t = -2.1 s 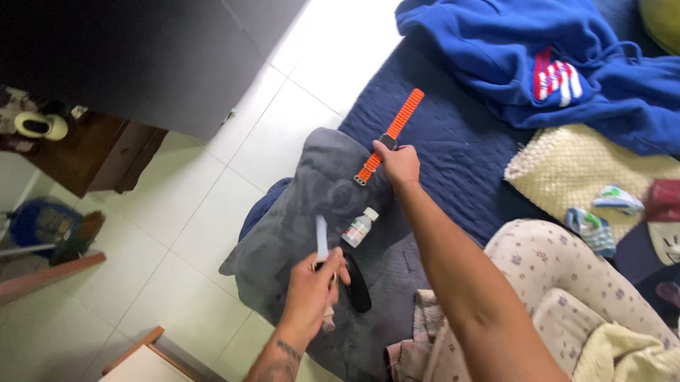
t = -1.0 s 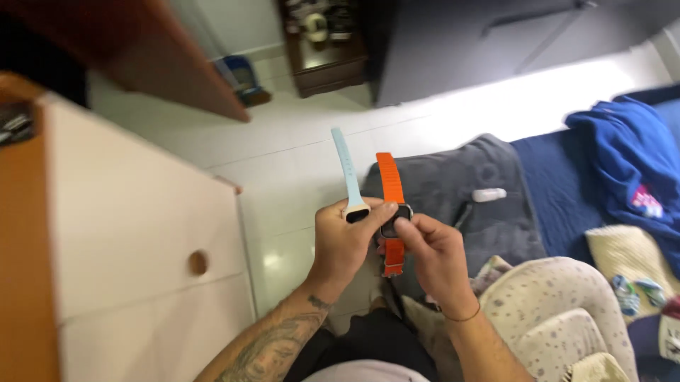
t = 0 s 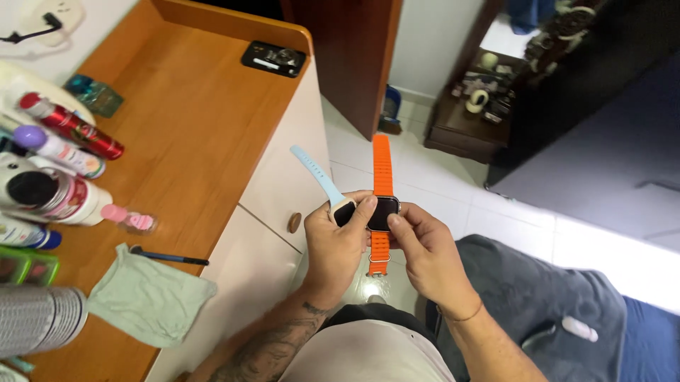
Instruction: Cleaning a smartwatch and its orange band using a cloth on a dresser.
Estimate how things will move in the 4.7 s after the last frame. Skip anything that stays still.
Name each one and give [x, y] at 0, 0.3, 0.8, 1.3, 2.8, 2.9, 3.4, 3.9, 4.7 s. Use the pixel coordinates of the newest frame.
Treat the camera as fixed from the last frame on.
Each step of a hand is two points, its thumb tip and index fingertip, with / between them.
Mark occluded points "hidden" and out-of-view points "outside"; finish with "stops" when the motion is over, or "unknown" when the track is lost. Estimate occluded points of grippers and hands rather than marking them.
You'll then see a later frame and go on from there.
smartwatch with orange band: [382, 213] [386, 205] [393, 207] [362, 199] [208, 158] [198, 154] [174, 144] [167, 147] [132, 155]
smartwatch with blue and pink band: [343, 212] [350, 212] [360, 224] [296, 194] [147, 164] [140, 162] [145, 164] [115, 156] [80, 148]
silver watch case cover: hidden hidden hidden hidden [206, 154] [196, 150] [171, 140] [164, 143] [129, 154]
left hand: [371, 200]/[375, 198] [371, 201]/[378, 189] [394, 218]/[382, 201] [342, 188]/[335, 183] [176, 172]/[157, 166] [171, 173]/[151, 166] [167, 172]/[156, 166] [148, 164]/[131, 160] [127, 140]/[161, 145]
right hand: [391, 218]/[376, 221] [395, 218]/[379, 214] [406, 188]/[391, 215] [363, 171]/[363, 211] [202, 163]/[202, 155] [194, 158]/[192, 148] [173, 146]/[167, 137] [166, 149]/[163, 142] [112, 162]/[99, 132]

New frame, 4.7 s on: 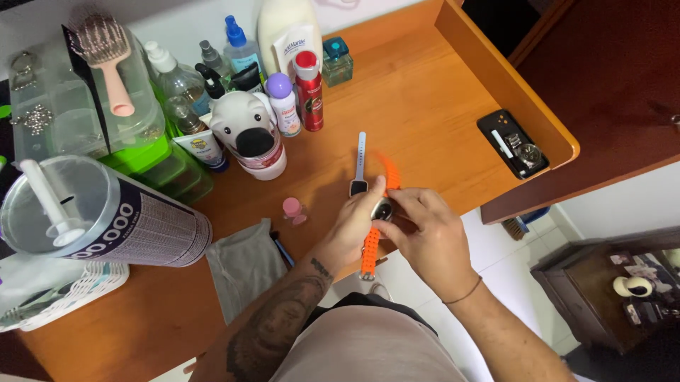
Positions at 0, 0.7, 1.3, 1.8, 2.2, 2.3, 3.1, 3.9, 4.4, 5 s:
left hand: [378, 180]/[395, 199] [361, 167]/[387, 189] [372, 173]/[402, 198] [363, 167]/[397, 184] [374, 172]/[401, 189] [375, 172]/[400, 189] [392, 185]/[403, 196] [394, 189]/[406, 197] [378, 175]/[391, 194] [386, 181]/[401, 202]
right hand: [376, 224]/[390, 192] [368, 223]/[380, 191] [379, 230]/[399, 209] [389, 219]/[390, 194] [387, 222]/[388, 195] [388, 221]/[389, 195] [388, 218]/[391, 196] [389, 218]/[395, 198] [393, 225]/[393, 201] [390, 233]/[393, 199]

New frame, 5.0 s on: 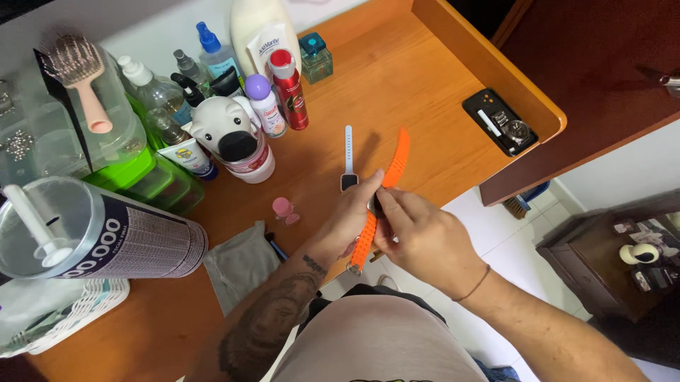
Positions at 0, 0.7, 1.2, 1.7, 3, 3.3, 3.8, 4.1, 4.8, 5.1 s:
smartwatch with orange band: [375, 205] [383, 206] [391, 212] [392, 214] [395, 219] [395, 216] [384, 213] [384, 217] [386, 221] [384, 214]
left hand: [375, 173]/[392, 193] [374, 175]/[393, 208] [387, 182]/[405, 206] [393, 185]/[409, 206] [390, 189]/[417, 220] [387, 180]/[414, 219] [374, 177]/[393, 219] [370, 179]/[394, 219] [373, 181]/[402, 211] [370, 180]/[401, 215]
right hand: [381, 224]/[380, 189] [383, 224]/[389, 198] [382, 220]/[390, 197] [383, 220]/[393, 196] [389, 236]/[409, 217] [384, 233]/[412, 214] [380, 230]/[391, 197] [380, 233]/[393, 203] [381, 237]/[398, 209] [391, 233]/[400, 227]

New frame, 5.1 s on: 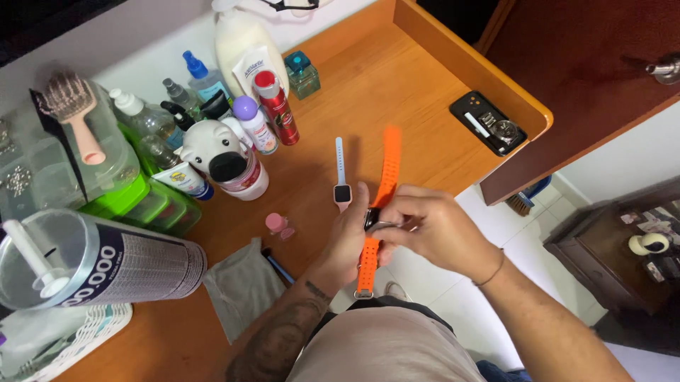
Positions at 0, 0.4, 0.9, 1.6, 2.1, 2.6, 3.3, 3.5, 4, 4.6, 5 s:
smartwatch with orange band: [372, 219] [368, 220] [354, 240] outside outside outside outside outside outside outside outside
pale green cloth: [241, 284] [241, 284] [241, 284] [170, 336] [176, 365] outside outside outside outside outside outside
silver watch case cover: [391, 224] [417, 183] [374, 195] stops
left hand: [355, 186]/[390, 218] [341, 183]/[392, 210] [332, 208]/[370, 226] [142, 368]/[186, 360] outside outside outside outside outside/[213, 373] [156, 381]/[230, 364] outside
right hand: [377, 237]/[386, 231] [414, 181]/[418, 180] [391, 181]/[395, 168] [205, 343]/[195, 311] [197, 325]/[192, 311] outside/[164, 371] outside outside outside outside outside

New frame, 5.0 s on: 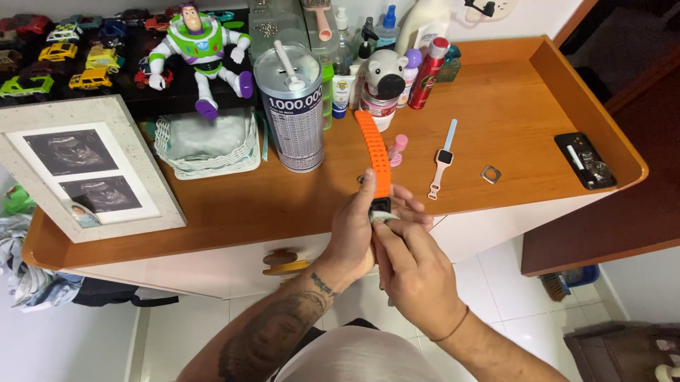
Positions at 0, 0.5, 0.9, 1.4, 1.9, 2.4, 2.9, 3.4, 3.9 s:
smartwatch with orange band: [381, 209] [384, 218] [388, 222] [385, 220] [386, 222] [389, 225] [384, 223] stops
pale green cloth: [384, 218] [409, 221] [399, 209] [386, 217] [396, 215] [395, 224] [392, 214] [382, 232] [390, 220]
left hand: [366, 174]/[406, 199] [365, 174]/[417, 195] [376, 183]/[417, 201] [370, 181]/[414, 200] [369, 178]/[417, 200] [366, 186]/[413, 205] [361, 182]/[413, 202] [353, 182]/[414, 207] [355, 182]/[413, 200]
right hand: [378, 241]/[378, 221] [387, 229]/[400, 206] [397, 223]/[398, 212] [386, 241]/[386, 230] [397, 235]/[396, 222] [390, 242]/[395, 234] [391, 238]/[389, 219] [378, 255]/[378, 239] [384, 229]/[389, 220]

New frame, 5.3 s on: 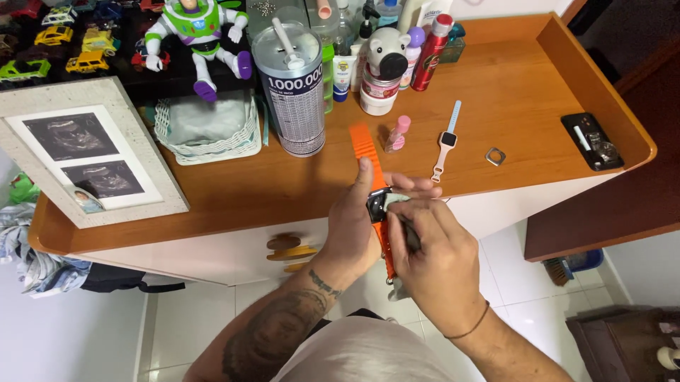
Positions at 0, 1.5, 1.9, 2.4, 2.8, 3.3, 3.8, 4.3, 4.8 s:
smartwatch with orange band: [380, 205] [391, 215] [390, 213] [396, 213] [398, 210] [397, 217] [400, 219] [397, 215] [384, 211]
pale green cloth: [402, 218] [407, 236] [448, 253] [435, 246] [412, 235] [431, 260] [432, 241] [418, 257] [457, 262]
left hand: [356, 160]/[404, 184] [370, 167]/[420, 191] [369, 165]/[419, 188] [370, 160]/[429, 192] [381, 168]/[432, 197] [375, 165]/[418, 196] [383, 170]/[425, 200] [379, 168]/[416, 198] [363, 160]/[393, 192]
right hand: [392, 218]/[397, 209] [406, 251]/[406, 238] [444, 219]/[450, 207] [424, 230]/[428, 212] [396, 239]/[399, 226] [425, 232]/[428, 219] [410, 233]/[421, 212] [402, 248]/[404, 236] [481, 206]/[484, 195]

